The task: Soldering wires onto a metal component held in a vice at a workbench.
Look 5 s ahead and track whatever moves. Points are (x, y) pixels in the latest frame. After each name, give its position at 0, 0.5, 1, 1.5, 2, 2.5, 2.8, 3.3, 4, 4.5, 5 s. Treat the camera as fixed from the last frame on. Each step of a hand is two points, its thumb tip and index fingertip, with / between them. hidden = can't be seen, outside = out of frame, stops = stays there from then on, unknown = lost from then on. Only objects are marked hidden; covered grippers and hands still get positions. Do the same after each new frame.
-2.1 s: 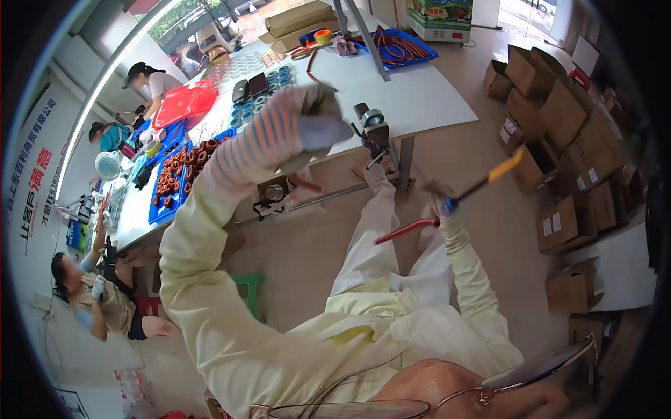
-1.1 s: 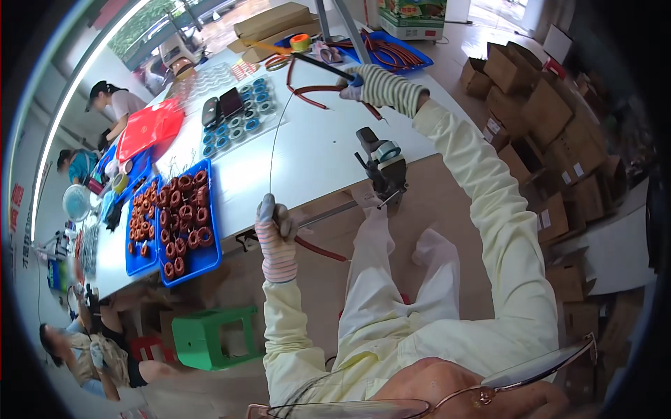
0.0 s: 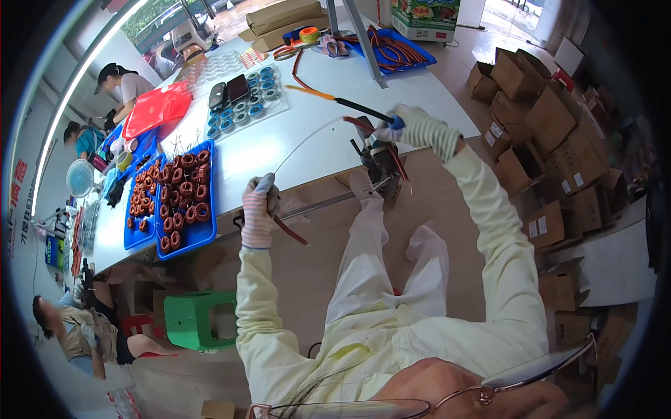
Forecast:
hook tool with blue handle and orange tip: (359, 107) (391, 216) (399, 237) (334, 253) (304, 116) (356, 73) (441, 192) (411, 176) (442, 239) (439, 279) (451, 255)
copper wire with red-sleeved ends: (304, 141) (364, 158) (382, 177) (361, 256) (353, 128) (364, 105) (364, 113) (368, 113) (381, 149) (403, 205) (395, 230)
left hand: (274, 174)/(269, 181) (345, 124)/(337, 128) (353, 122)/(358, 135) (349, 138)/(358, 142) (363, 146)/(370, 151) (376, 145)/(369, 134) (371, 146)/(364, 134) (368, 148)/(361, 136) (367, 144)/(355, 130) (391, 156)/(363, 144) (385, 151)/(377, 150)
right hand: (381, 140)/(385, 125) (417, 203)/(403, 191) (420, 215)/(420, 209) (362, 222)/(363, 215) (329, 113)/(332, 105) (370, 100)/(380, 90) (457, 209)/(444, 187) (438, 180)/(426, 195) (467, 254)/(440, 256) (460, 301)/(435, 296) (451, 281)/(441, 271)

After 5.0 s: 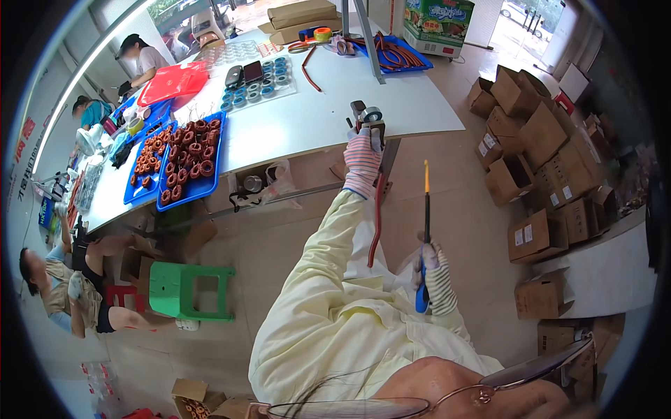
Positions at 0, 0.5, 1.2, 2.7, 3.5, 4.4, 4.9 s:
hook tool with blue handle and orange tip: (428, 222) (409, 158) (403, 190) (420, 196) (409, 218) (459, 299) (415, 177)
copper wire with red-sleeved ends: (379, 204) (341, 117) (369, 104) (370, 164) (373, 163) (415, 203) (341, 107)
left hand: (375, 132)/(368, 131) (310, 91)/(325, 88) (354, 116)/(350, 107) (370, 185)/(372, 177) (364, 186)/(368, 185) (384, 165)/(396, 146) (319, 67)/(330, 66)
right hand: (427, 245)/(419, 239) (432, 172)/(417, 180) (416, 217)/(406, 212) (439, 224)/(435, 222) (416, 256)/(414, 247) (457, 331)/(461, 319) (430, 201)/(423, 203)

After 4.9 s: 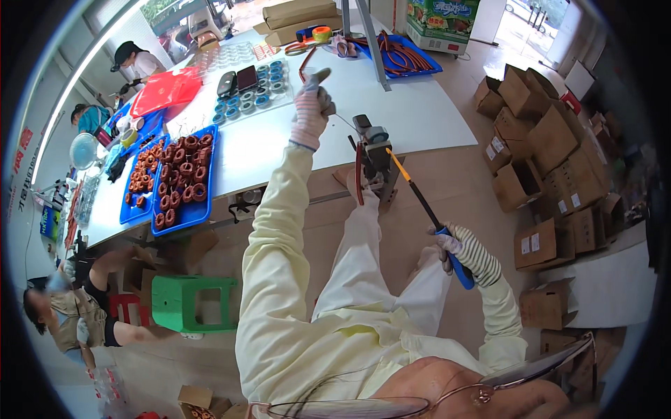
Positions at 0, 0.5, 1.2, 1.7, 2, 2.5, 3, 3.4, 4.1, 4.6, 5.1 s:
hook tool with blue handle and orange tip: (426, 206) (410, 183) (458, 328) (420, 192) (407, 171) (442, 303) (418, 193) (421, 191) (429, 266) (425, 212) (407, 176)
copper wire with red-sleeved ends: (344, 120) (374, 83) (425, 231) (351, 116) (368, 89) (401, 201) (347, 114) (364, 94) (397, 165) (353, 123) (369, 95)
left hand: (318, 76)/(331, 74) (374, 87)/(385, 90) (387, 182)/(404, 170) (332, 89)/(338, 85) (371, 96)/(380, 99) (376, 184)/(399, 164) (338, 102)/(344, 92) (369, 100)/(378, 101) (351, 130)/(357, 114) (340, 114)/(345, 103) (372, 99)/(380, 102)
right hand: (441, 236)/(433, 234) (427, 207)/(415, 209) (444, 363)/(446, 348) (438, 219)/(428, 215) (425, 196)/(416, 200) (434, 340)/(431, 327) (430, 226)/(426, 214) (437, 221)/(430, 220) (430, 309)/(425, 302) (423, 253)/(427, 243) (432, 196)/(412, 209)

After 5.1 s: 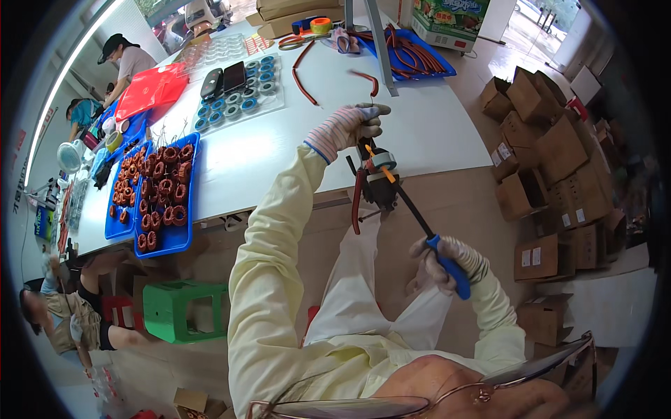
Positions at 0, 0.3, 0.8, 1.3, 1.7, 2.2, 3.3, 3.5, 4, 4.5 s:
hook tool with blue handle and orange tip: (414, 212) (414, 238) (439, 296) (417, 203) (435, 310) (425, 247) (427, 253) (414, 219) (410, 268) (416, 308)
copper wire with red-sleeved ends: (372, 103) (377, 111) (395, 254) (370, 104) (409, 198) (343, 108) (351, 111) (374, 99) (405, 160) (395, 198)
left hand: (377, 108)/(386, 111) (373, 114)/(375, 117) (377, 198)/(394, 182) (373, 113)/(379, 104) (351, 158)/(363, 142) (350, 124)/(353, 98) (354, 122)/(362, 102) (371, 109)/(378, 98) (344, 124)/(338, 105) (368, 197)/(378, 180)
right hand: (442, 240)/(417, 248) (428, 289)/(423, 291) (420, 335)/(427, 329) (434, 253)/(433, 253) (435, 353)/(435, 353) (425, 297)/(431, 293) (420, 301)/(426, 296) (421, 264)/(422, 260) (416, 314)/(424, 323) (412, 348)/(416, 354)

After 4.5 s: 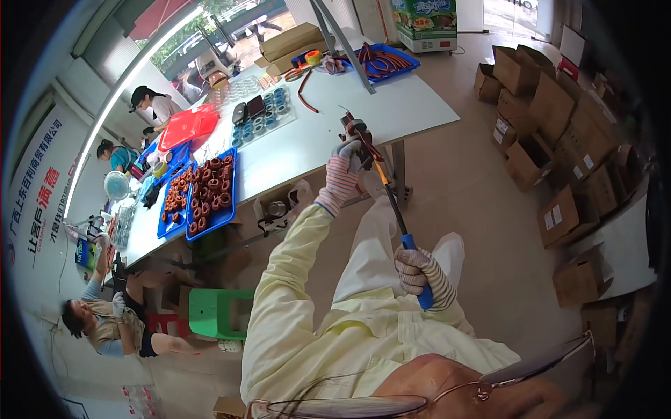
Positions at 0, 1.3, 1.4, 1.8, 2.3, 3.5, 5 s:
hook tool with blue handle and orange tip: (396, 211) (426, 189) (426, 186) (437, 181) (426, 185) (419, 209) (429, 166)
copper wire with red-sleeved ends: (365, 141) (377, 166) (378, 164) (391, 167) (379, 160) (386, 152) (390, 153)
left hand: (359, 158)/(361, 144) (376, 193)/(378, 176) (378, 194)/(379, 176) (394, 184)/(395, 177) (382, 187)/(378, 176) (393, 169)/(390, 157) (395, 162)/(404, 155)
right hand: (406, 252)/(412, 258) (453, 218)/(451, 199) (452, 217)/(451, 196) (462, 212)/(455, 181) (458, 215)/(453, 189) (428, 252)/(429, 240) (477, 188)/(460, 154)

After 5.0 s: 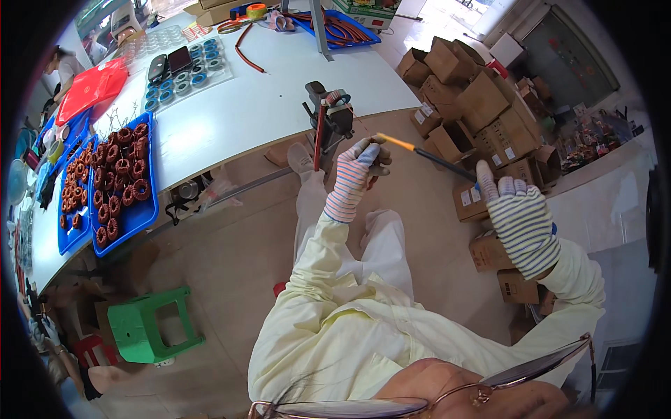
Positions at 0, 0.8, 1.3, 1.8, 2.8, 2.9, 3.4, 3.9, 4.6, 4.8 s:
hook tool with blue handle and orange tip: (446, 164) (437, 168) (405, 202) (405, 233) (450, 168) (392, 176) (357, 142) (375, 182) (360, 157) (359, 147)
copper wire with red-sleeved ends: (367, 133) (365, 131) (360, 131) (351, 151) (333, 31) (316, 30) (326, 57) (349, 59) (317, 73) (337, 71)
left hand: (374, 144)/(382, 138) (374, 140)/(386, 133) (364, 150)/(367, 138) (370, 173)/(366, 162) (337, 28)/(345, 17) (326, 26)/(331, 18) (327, 64)/(332, 67) (318, 67)/(323, 57) (324, 68)/(330, 61) (320, 87)/(325, 83)
right hand: (494, 195)/(488, 163) (476, 202)/(473, 170) (426, 256)/(431, 219) (413, 274)/(417, 241) (437, 201)/(432, 189) (406, 211)/(402, 196) (378, 171)/(362, 174) (393, 227)/(376, 227) (378, 192)/(369, 188) (372, 180)/(363, 186)

